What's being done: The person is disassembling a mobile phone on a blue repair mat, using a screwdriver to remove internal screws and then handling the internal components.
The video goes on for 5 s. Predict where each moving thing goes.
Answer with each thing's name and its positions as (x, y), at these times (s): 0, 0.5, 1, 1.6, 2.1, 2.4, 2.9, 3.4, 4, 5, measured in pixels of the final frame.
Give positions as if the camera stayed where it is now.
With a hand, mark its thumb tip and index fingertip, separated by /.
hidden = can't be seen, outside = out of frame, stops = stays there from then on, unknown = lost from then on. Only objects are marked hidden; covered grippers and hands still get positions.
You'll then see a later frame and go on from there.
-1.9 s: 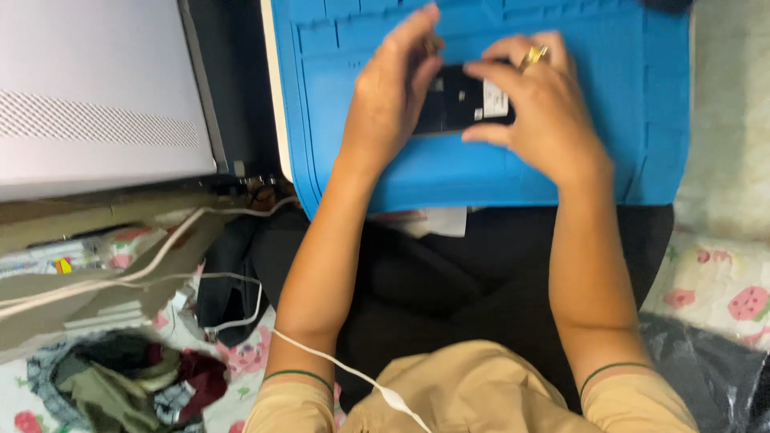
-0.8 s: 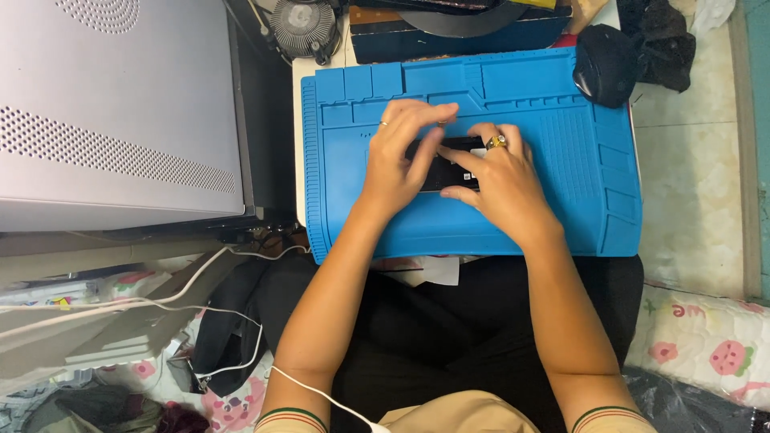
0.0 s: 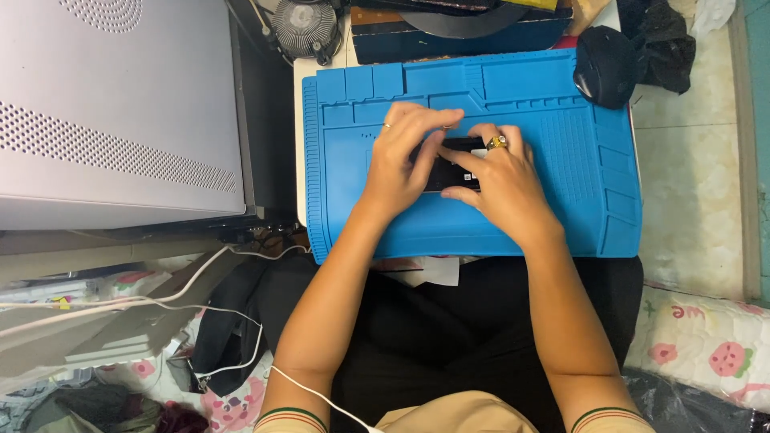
gold precision screwdriver: (442, 133) (439, 132) (320, 114) (340, 110) (403, 128) (404, 129) (407, 130) (404, 130) (407, 133) (396, 133)
left hand: (444, 129)/(461, 110) (447, 133)/(458, 109) (316, 103)/(309, 102) (326, 103)/(312, 93) (394, 125)/(380, 100) (396, 125)/(382, 100) (401, 127)/(386, 101) (397, 125)/(381, 99) (405, 131)/(388, 107) (397, 131)/(389, 110)
right hand: (448, 194)/(449, 161) (449, 193)/(450, 162) (444, 193)/(443, 146) (429, 164)/(433, 141) (432, 155)/(437, 147) (437, 151)/(442, 155) (435, 151)/(443, 157) (435, 152)/(445, 158) (435, 152)/(448, 158) (441, 154)/(432, 151)

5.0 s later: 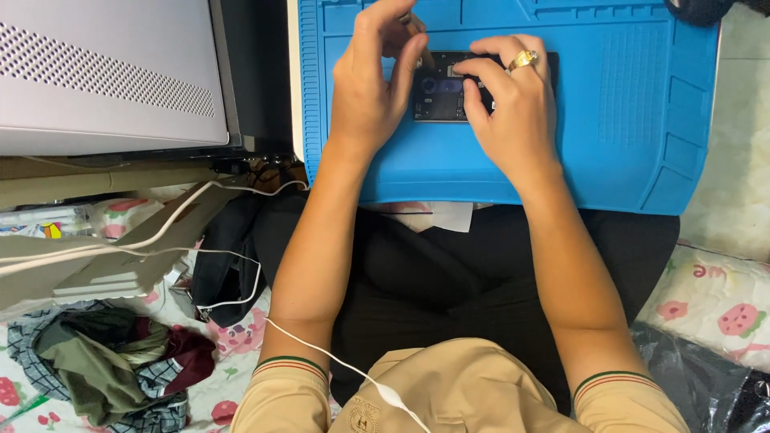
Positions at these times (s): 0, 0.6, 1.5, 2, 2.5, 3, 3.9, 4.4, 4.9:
gold precision screwdriver: (416, 40) (441, 47) (434, 46) (436, 42) (438, 40) (441, 39) (439, 40) (439, 45) (445, 44)
left hand: (417, 37)/(410, 4) (446, 42)/(459, 14) (442, 37)/(449, 23) (444, 36)/(451, 19) (444, 37)/(458, 14) (444, 38)/(461, 15) (441, 36)/(460, 20) (451, 43)/(458, 26) (448, 44)/(462, 24)

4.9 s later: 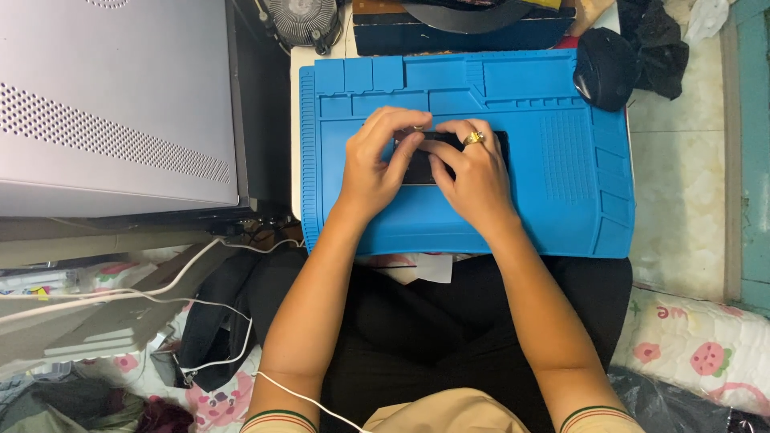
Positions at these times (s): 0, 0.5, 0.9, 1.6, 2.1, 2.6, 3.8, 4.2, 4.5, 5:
gold precision screwdriver: (417, 130) (416, 124) (311, 94) (334, 104) (399, 123) (402, 123) (406, 128) (371, 120) (364, 120) (369, 133)
left hand: (420, 130)/(429, 117) (416, 132)/(420, 96) (322, 93)/(301, 80) (333, 96)/(306, 76) (405, 124)/(384, 87) (409, 127)/(389, 89) (415, 132)/(404, 100) (369, 116)/(361, 91) (367, 116)/(350, 89) (370, 126)/(356, 116)
right hand: (434, 153)/(425, 149) (434, 152)/(426, 151) (435, 153)/(421, 145) (435, 151)/(428, 139) (424, 157)/(431, 146) (429, 152)/(437, 153) (415, 170)/(429, 142) (414, 182)/(421, 136) stops

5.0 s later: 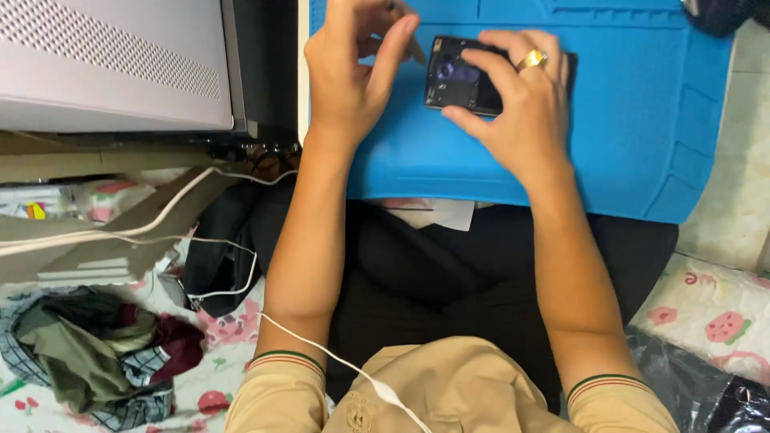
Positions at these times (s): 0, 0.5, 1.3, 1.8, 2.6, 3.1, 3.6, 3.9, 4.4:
gold precision screwdriver: (407, 32) (414, 59) (437, 51) (441, 43) (450, 51) (458, 51) (459, 57) (460, 50) outside
left hand: (407, 22)/(391, 5) (420, 33)/(413, 28) (441, 49)/(443, 37) (451, 41)/(451, 30) (459, 54)/(460, 44) (461, 49)/(476, 42) (472, 57)/(477, 44) (466, 59)/(484, 34) outside

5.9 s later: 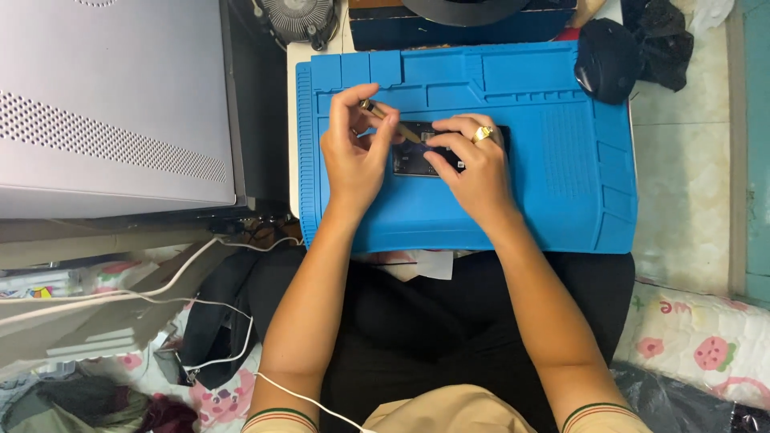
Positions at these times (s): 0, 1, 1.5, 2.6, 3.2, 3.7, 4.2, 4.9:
gold precision screwdriver: (392, 123) (397, 123) (402, 127) (400, 127) (399, 137) (416, 147) (426, 146) (442, 146)
left hand: (393, 113)/(376, 89) (398, 116)/(380, 90) (401, 120)/(385, 95) (403, 122)/(389, 97) (401, 129)/(385, 108) (422, 143)/(411, 121) (442, 161)/(447, 148) (445, 154)/(451, 144)
right hand: (426, 148)/(430, 143) (427, 147)/(440, 151) (421, 155)/(436, 141) (424, 155)/(433, 142) (450, 145)/(433, 133) (447, 146)/(432, 133) (444, 144)/(433, 133) (438, 147)/(434, 143)

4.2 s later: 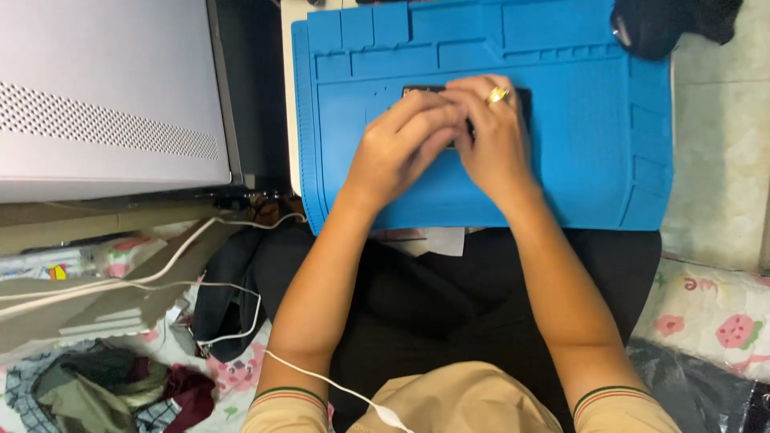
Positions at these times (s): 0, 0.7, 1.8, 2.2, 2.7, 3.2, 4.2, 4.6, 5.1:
gold precision screwdriver: (435, 112) (452, 112) (448, 120) stops

